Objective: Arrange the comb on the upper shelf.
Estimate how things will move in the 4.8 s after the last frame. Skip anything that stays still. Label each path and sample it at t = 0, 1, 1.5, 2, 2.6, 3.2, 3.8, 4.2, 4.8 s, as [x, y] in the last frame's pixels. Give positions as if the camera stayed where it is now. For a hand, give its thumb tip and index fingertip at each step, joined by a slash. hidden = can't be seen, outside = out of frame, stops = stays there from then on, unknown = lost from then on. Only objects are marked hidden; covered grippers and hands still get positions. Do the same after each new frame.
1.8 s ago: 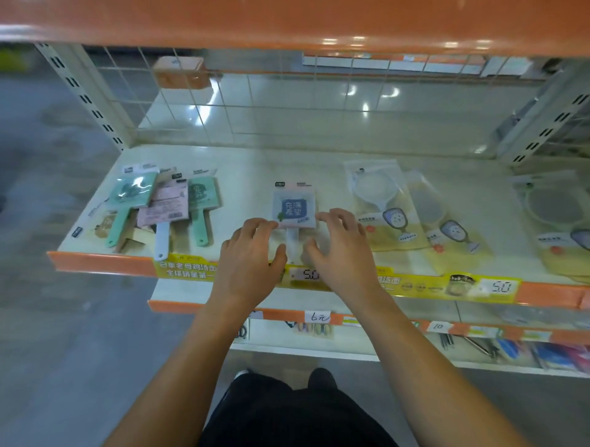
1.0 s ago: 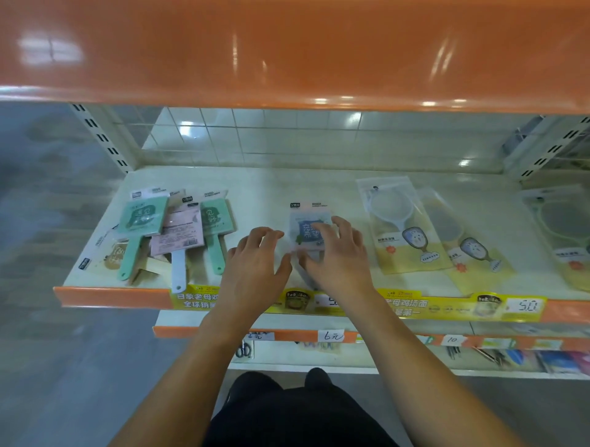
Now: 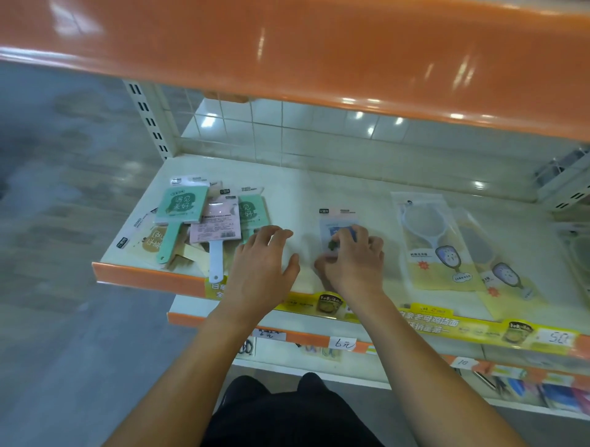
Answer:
lavender paddle comb with blue print: [338, 234] [235, 199] [226, 204] stops
left hand: [293, 256]/[287, 237] [194, 242]/[188, 229] [179, 244]/[173, 228] [190, 245]/[187, 227] [210, 254]/[207, 233] [289, 269]/[287, 241] [426, 307]/[419, 276] [453, 326]/[440, 293] [430, 289]/[422, 261]
right hand: [328, 255]/[334, 242] [216, 222]/[229, 202] [203, 224]/[216, 206] [216, 230]/[228, 207] [233, 247]/[241, 224] [310, 268]/[322, 245] [439, 310]/[451, 282] [461, 325]/[473, 296] [446, 291]/[462, 262]

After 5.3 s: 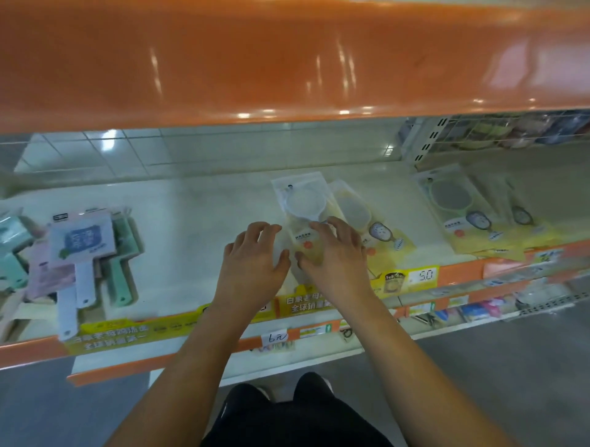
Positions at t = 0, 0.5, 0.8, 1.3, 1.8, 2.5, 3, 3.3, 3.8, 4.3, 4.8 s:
white round mirror in yellow pouch: [312, 217] [312, 217] [309, 212] [305, 216] [302, 217] [403, 214] [476, 201] [494, 201] [490, 207] [481, 206] [489, 209]
left hand: [285, 253]/[276, 232] [277, 235]/[265, 215] [275, 231]/[265, 211] [270, 234]/[260, 215] [266, 239]/[258, 220] [381, 238]/[367, 222] [470, 231]/[451, 215] [485, 230]/[466, 216] [482, 224]/[472, 206] [473, 219]/[462, 204] [471, 224]/[445, 210]
right hand: [298, 256]/[313, 226] [288, 228]/[302, 198] [292, 231]/[300, 205] [301, 229]/[294, 215] [306, 234]/[295, 218] [407, 236]/[399, 217] [485, 218]/[477, 203] [506, 215]/[497, 202] [495, 209]/[490, 207] [478, 214]/[488, 198] [466, 214]/[470, 194]

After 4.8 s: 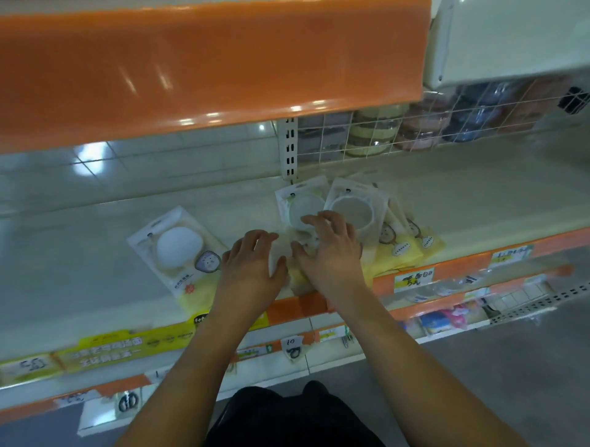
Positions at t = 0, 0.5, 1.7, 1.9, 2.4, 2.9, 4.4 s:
cream round mirror in yellow pouch: [187, 262] [187, 262] [187, 262] [170, 260] [166, 258] [153, 266] [270, 230]
left hand: [283, 259]/[274, 241] [197, 291]/[187, 274] [100, 305]/[103, 282] [104, 302]/[104, 281] [107, 298]/[107, 279] [105, 310]/[95, 292] [210, 263]/[211, 242]
right hand: [294, 244]/[304, 220] [209, 274]/[215, 243] [139, 287]/[160, 243] [152, 291]/[172, 252] [154, 285]/[170, 259] [157, 287]/[165, 266] [271, 251]/[276, 240]

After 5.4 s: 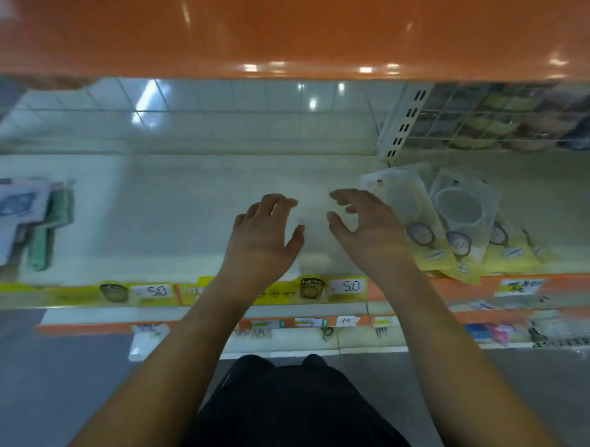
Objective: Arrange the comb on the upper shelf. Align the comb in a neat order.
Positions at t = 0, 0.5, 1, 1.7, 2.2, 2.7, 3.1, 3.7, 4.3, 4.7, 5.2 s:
lavender paddle comb with blue print: [17, 204] [17, 204] [17, 204] [17, 204] [17, 204] [17, 204] [17, 215] [32, 215] [50, 222] [91, 235] [190, 263]
paddle comb with pink label: outside outside outside outside outside outside outside outside [4, 228] outside outside
left hand: [299, 226]/[291, 204] [135, 334]/[118, 315] outside outside outside outside outside outside outside outside [100, 286]/[113, 258]
right hand: [331, 213]/[332, 194] [155, 311]/[143, 294] outside outside outside outside outside outside outside/[5, 226] [7, 257]/[51, 241] [126, 291]/[160, 272]

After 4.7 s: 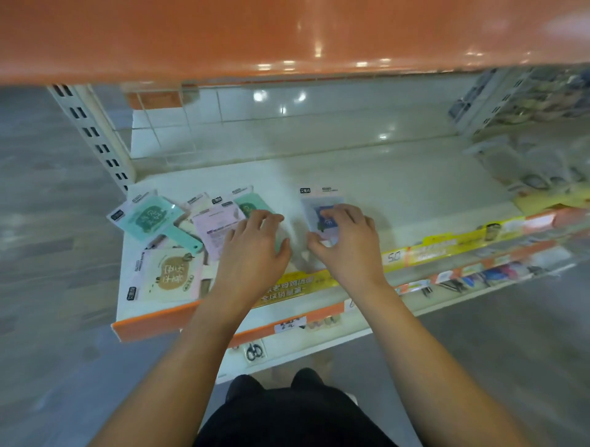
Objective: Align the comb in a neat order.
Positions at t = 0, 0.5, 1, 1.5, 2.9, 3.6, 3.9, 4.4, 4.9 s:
lavender paddle comb with blue print: [325, 217] [419, 225] [426, 221] [387, 207] [364, 201] [362, 202] [363, 204] [371, 201] [375, 201]
left hand: [284, 240]/[277, 220] [394, 244]/[387, 224] [414, 243]/[403, 224] [373, 229]/[362, 210] [373, 212]/[366, 212] [367, 215]/[363, 214] [368, 220]/[366, 213] [369, 233]/[358, 214] [273, 258]/[253, 242]
right hand: [315, 233]/[324, 219] [422, 243]/[426, 229] [430, 239]/[436, 223] [393, 219]/[394, 209] [396, 209]/[387, 208] [395, 212]/[390, 206] [395, 217]/[388, 209] [392, 211]/[383, 203] [302, 241]/[296, 221]

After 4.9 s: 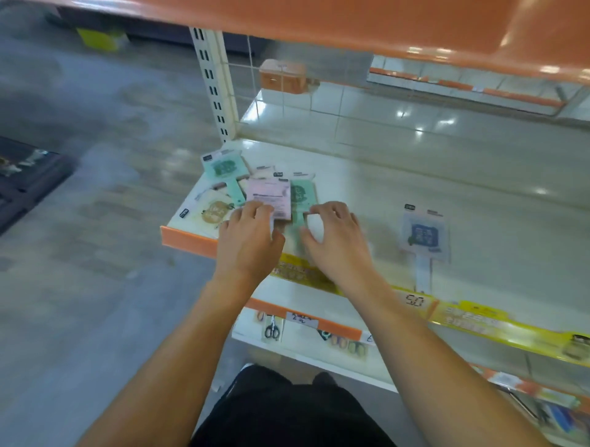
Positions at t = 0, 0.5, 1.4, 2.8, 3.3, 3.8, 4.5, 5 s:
paddle comb with pink label: [268, 198] [258, 196] [276, 197] [378, 229] [372, 214] [363, 212] [362, 209] [361, 206]
left hand: [274, 231]/[266, 211] [222, 212]/[222, 196] [233, 208]/[234, 193] [368, 218]/[360, 221] [366, 211]/[357, 209] [356, 208]/[348, 204] [349, 201]/[343, 197] [350, 199]/[344, 195]
right hand: [305, 228]/[312, 211] [239, 212]/[261, 194] [256, 213]/[281, 194] [367, 248]/[391, 227] [360, 240]/[383, 217] [349, 242]/[374, 217] [368, 244]/[398, 219] [362, 245]/[386, 216]

